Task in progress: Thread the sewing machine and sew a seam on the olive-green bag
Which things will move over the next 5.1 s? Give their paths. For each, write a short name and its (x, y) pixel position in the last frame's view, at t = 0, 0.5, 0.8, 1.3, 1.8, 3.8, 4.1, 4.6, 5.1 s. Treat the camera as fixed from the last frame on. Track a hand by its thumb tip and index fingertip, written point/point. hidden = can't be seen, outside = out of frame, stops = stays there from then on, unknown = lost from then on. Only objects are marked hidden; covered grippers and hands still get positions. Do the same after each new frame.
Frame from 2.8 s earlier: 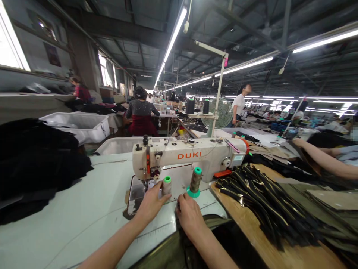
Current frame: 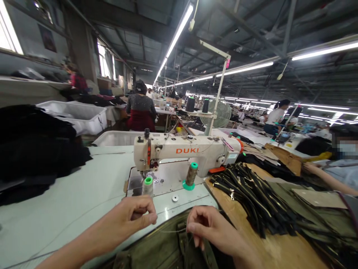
small metal bobbin: (175, 199) (175, 199) (175, 199) (175, 199) (175, 199) (167, 203) (157, 203) (154, 196) (156, 198)
pink thread snips: (227, 144) (227, 144) (227, 143) (189, 217) (211, 203) (226, 147) stops
left hand: (159, 215)/(151, 223) (157, 219)/(151, 227) (163, 204)/(157, 215) (164, 204)/(161, 211) (166, 202)/(164, 210) (183, 190)/(176, 198) (160, 195)/(160, 206) (155, 188)/(158, 198) (156, 191)/(156, 202)
right hand: (185, 227)/(190, 231) (193, 236)/(199, 239) (229, 145)/(232, 143) (183, 212)/(189, 228) (199, 193)/(203, 205) (171, 200)/(172, 196) (160, 216)/(165, 200) (166, 202)/(163, 208) (166, 197)/(162, 201)

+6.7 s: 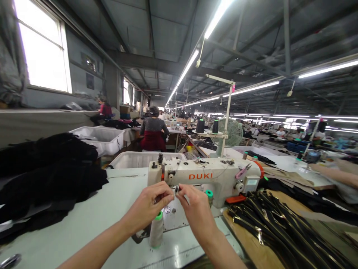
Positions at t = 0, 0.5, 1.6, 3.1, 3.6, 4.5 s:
small metal bobbin: (177, 191) (180, 195) (187, 196) (187, 207) (191, 198) (184, 216)
left hand: (174, 194)/(170, 204) (177, 195)/(174, 205) (187, 192)/(183, 203) (189, 196)/(185, 208) (187, 197)/(182, 211) (187, 203)/(181, 218)
right hand: (181, 200)/(177, 205) (181, 200)/(180, 205) (187, 199)/(187, 202) (192, 209)/(192, 214) (196, 209)/(193, 217) (191, 216)/(189, 220)

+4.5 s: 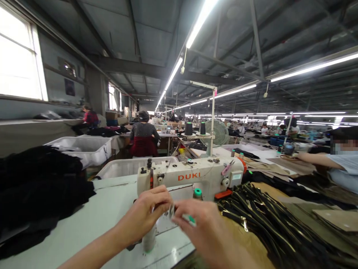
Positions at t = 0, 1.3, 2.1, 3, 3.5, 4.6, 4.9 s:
grey thread cone with light green top: (149, 238) (149, 238) (149, 238) (149, 238) (155, 252) (138, 260) (138, 257)
small metal bobbin: (171, 211) (175, 217) (167, 221) (168, 198) (190, 195) (188, 234) (188, 234)
pink thread snips: (227, 169) (227, 169) (227, 169) (227, 169) (227, 169) (227, 169) (199, 212)
left hand: (173, 199)/(168, 214) (172, 208)/(168, 221) (167, 207)/(163, 219) (165, 210)/(161, 219) (169, 257)/(169, 248) (160, 227)/(160, 222) (157, 225)/(159, 219)
right hand: (178, 211)/(175, 214) (176, 224)/(174, 229) (171, 226)/(169, 231) (170, 202)/(168, 192) (188, 197)/(191, 198) (223, 161)/(224, 165) (198, 205)/(197, 217)

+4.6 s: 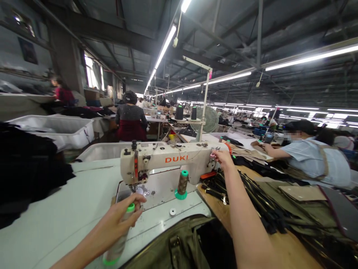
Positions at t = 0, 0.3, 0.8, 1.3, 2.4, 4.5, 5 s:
grey thread cone with light green top: (120, 238) (118, 233) (126, 232) (142, 211) (124, 229) (248, 159) (240, 163)
pink thread snips: (214, 155) (184, 193) (199, 170) (209, 154) hidden (217, 154) (217, 154)
left hand: (144, 208)/(145, 203) (141, 206)/(144, 201) (147, 206)/(147, 200) (152, 198)/(151, 191) (138, 199)/(137, 191) unknown
right hand: (212, 147)/(211, 152) (184, 187)/(182, 198) (154, 216)/(157, 217) (204, 155)/(205, 161) (141, 210)/(146, 211) (238, 165)/(241, 164) unknown

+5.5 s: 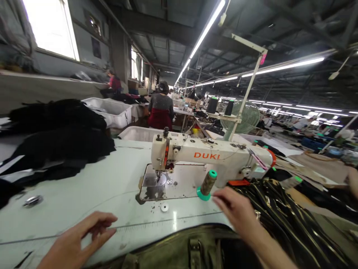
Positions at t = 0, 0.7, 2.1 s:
small metal bobbin: (164, 207) (153, 225) (139, 238)
shiny metal bobbin case: (32, 201) (32, 201) (19, 208)
left hand: (119, 229)/(115, 222) (145, 226)/(155, 211) (42, 211)/(44, 206)
right hand: (220, 195)/(217, 194) (148, 237)/(153, 218) (135, 239)/(144, 251)

